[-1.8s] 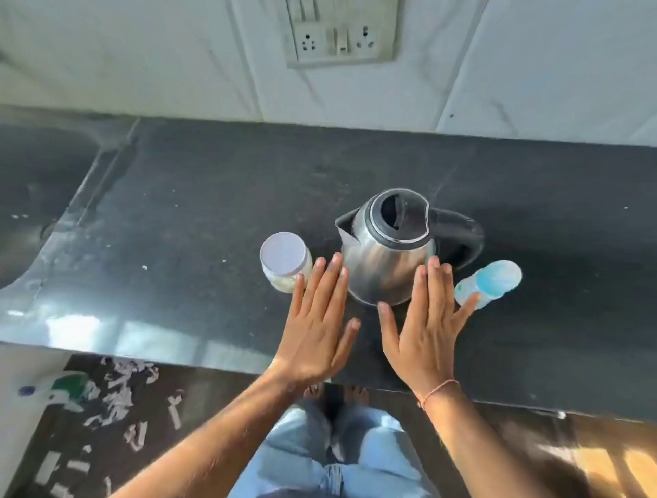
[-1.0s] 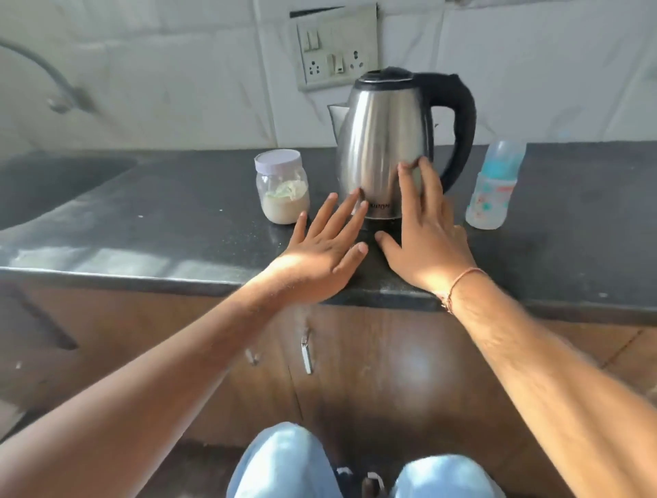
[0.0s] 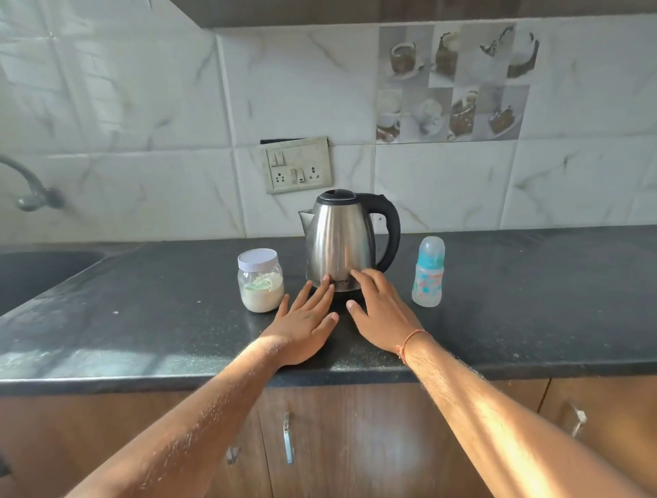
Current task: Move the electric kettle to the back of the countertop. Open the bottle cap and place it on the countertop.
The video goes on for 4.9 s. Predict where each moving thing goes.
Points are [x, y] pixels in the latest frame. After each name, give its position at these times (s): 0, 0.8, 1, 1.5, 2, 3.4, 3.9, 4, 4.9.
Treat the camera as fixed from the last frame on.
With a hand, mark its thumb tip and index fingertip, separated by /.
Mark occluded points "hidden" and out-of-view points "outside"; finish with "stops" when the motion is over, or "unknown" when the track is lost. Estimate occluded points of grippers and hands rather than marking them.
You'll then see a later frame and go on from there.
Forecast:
clear printed baby bottle: [427, 285] [378, 301] [350, 310] [345, 315] stops
blue and clear bottle cap: [431, 254] [380, 268] [350, 278] [346, 278] [345, 276] stops
left hand: [333, 311]/[334, 281] [350, 315]/[339, 287] [367, 321]/[355, 298] [361, 322]/[346, 313] [368, 322]/[355, 306] [367, 323]/[356, 304] [370, 322]/[356, 309] [372, 323]/[357, 315] [367, 330]/[354, 300]
right hand: [350, 300]/[354, 272] [360, 312]/[376, 299] [338, 327]/[347, 304] [345, 299]/[354, 275] [327, 290]/[341, 279] [331, 296]/[350, 257] [337, 296]/[353, 262] [343, 298]/[352, 264] [337, 291]/[352, 259]

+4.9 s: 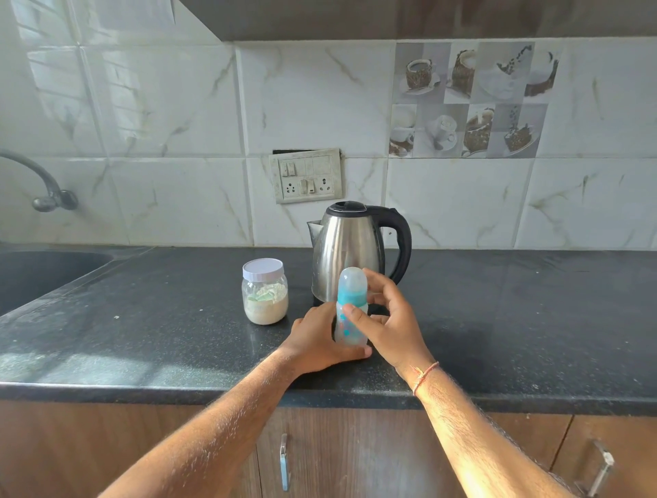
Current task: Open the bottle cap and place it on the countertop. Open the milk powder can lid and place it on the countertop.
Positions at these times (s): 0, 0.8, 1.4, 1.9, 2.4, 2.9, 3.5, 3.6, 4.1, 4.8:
blue and clear bottle cap: [352, 286] [355, 285] [368, 271] [444, 296] [457, 295] stops
clear milk powder jar: [265, 300] [265, 300] [265, 300] [265, 300] [265, 300] [265, 300] [265, 300] [265, 300] [267, 297] [292, 317]
pale lavender jar lid: [263, 269] [263, 269] [263, 269] [263, 269] [263, 269] [263, 269] [263, 269] [263, 269] [265, 269] [277, 281]
left hand: [373, 350]/[361, 316] [365, 348]/[357, 315] [365, 348]/[356, 318] [362, 350]/[356, 322] [364, 350]/[357, 321] [366, 351]/[359, 327] [369, 353]/[337, 282] [353, 357]/[316, 271] [289, 299]/[256, 282] [313, 326]/[301, 304]
right hand: [344, 306]/[361, 273] [344, 301]/[366, 270] [361, 289]/[372, 271] [431, 286]/[448, 271] [437, 296]/[468, 273] [362, 334]/[369, 300] [347, 333]/[365, 293] [347, 333]/[367, 291] [353, 304]/[365, 271] [251, 287]/[303, 288]

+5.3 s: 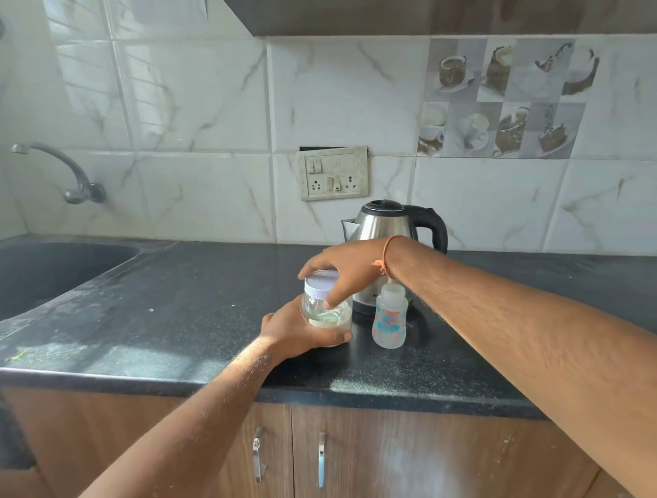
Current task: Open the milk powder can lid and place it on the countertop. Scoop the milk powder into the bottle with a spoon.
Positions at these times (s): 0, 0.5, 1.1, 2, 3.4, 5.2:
pale lavender jar lid: [322, 283] [328, 282] [328, 282] [323, 281] [421, 294] hidden
right hand: [321, 304]/[304, 278] [303, 288]/[297, 247] [310, 288]/[299, 258] [322, 300]/[300, 267] [398, 316]/[417, 278] [319, 312]/[340, 310]

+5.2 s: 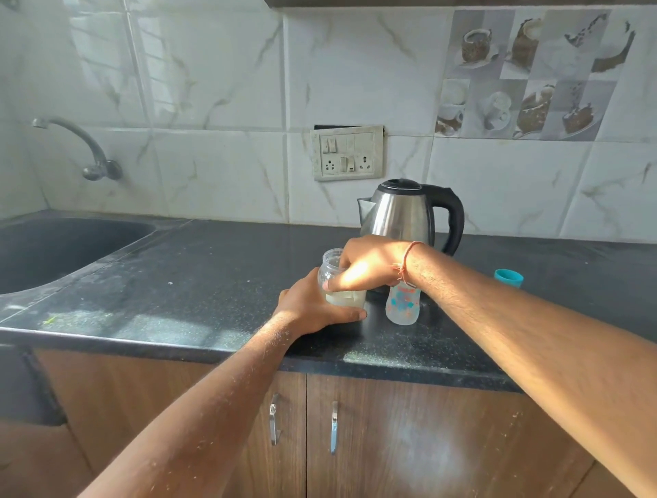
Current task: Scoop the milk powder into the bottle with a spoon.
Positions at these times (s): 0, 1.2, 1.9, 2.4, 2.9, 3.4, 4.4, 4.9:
small mint green scoop: hidden [349, 270] [347, 268] [344, 270] [346, 255] [383, 238] [426, 249] [422, 261]
left hand: [367, 311]/[348, 283] [367, 312]/[342, 276] stops
right hand: [336, 286]/[357, 284] [355, 258]/[343, 250] [352, 264]/[345, 256] [352, 259]/[345, 249] [364, 243]/[363, 235] [406, 229]/[407, 222] [446, 236]/[446, 228] [438, 254]/[435, 248]

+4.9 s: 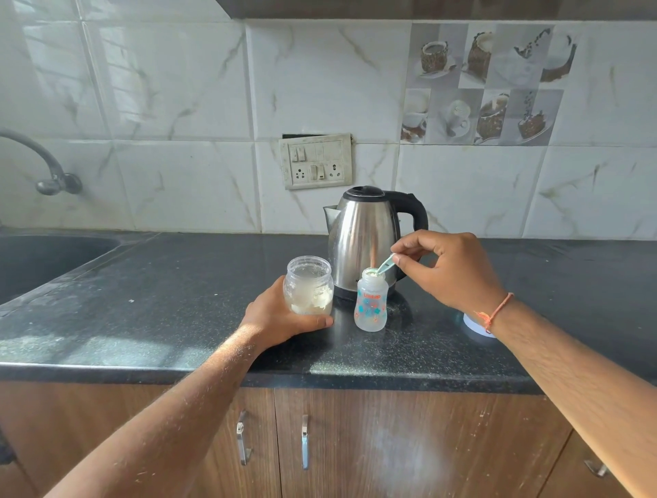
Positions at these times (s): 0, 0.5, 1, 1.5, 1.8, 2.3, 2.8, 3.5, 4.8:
small mint green scoop: [384, 267] [381, 269] [381, 268] [389, 255] [379, 240] [318, 278] [314, 294] [325, 266] [390, 260]
right hand: [399, 260]/[396, 254] [399, 265]/[395, 260] [401, 264]/[396, 259] [410, 241]/[411, 237] [405, 231]/[409, 226] [322, 269]/[320, 265] [325, 279]/[320, 271] [345, 254]/[350, 240] [409, 248]/[415, 239]

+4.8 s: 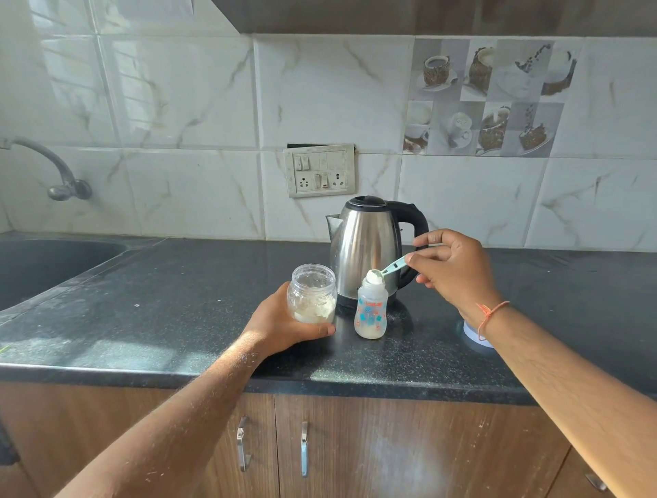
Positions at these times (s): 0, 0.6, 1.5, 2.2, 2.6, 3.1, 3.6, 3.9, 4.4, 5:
small mint green scoop: [390, 269] [385, 279] [388, 272] [385, 273] [384, 283] [383, 283] [392, 274] [397, 269] [332, 261] [312, 288]
left hand: [335, 331]/[313, 292] [335, 331]/[313, 291] [335, 331]/[313, 293] [335, 330]/[312, 291] [335, 331]/[313, 292] [335, 330]/[313, 291] [335, 330]/[313, 292] [335, 330]/[313, 291] [335, 330]/[314, 290] [326, 322]/[297, 284]
right hand: [409, 257]/[414, 248] [403, 278]/[400, 274] [400, 259]/[401, 251] [396, 267]/[393, 259] [405, 283]/[400, 280] [405, 288]/[401, 284] [411, 268]/[417, 263] [419, 263]/[431, 257] [353, 251]/[358, 246] [378, 300]/[396, 273]

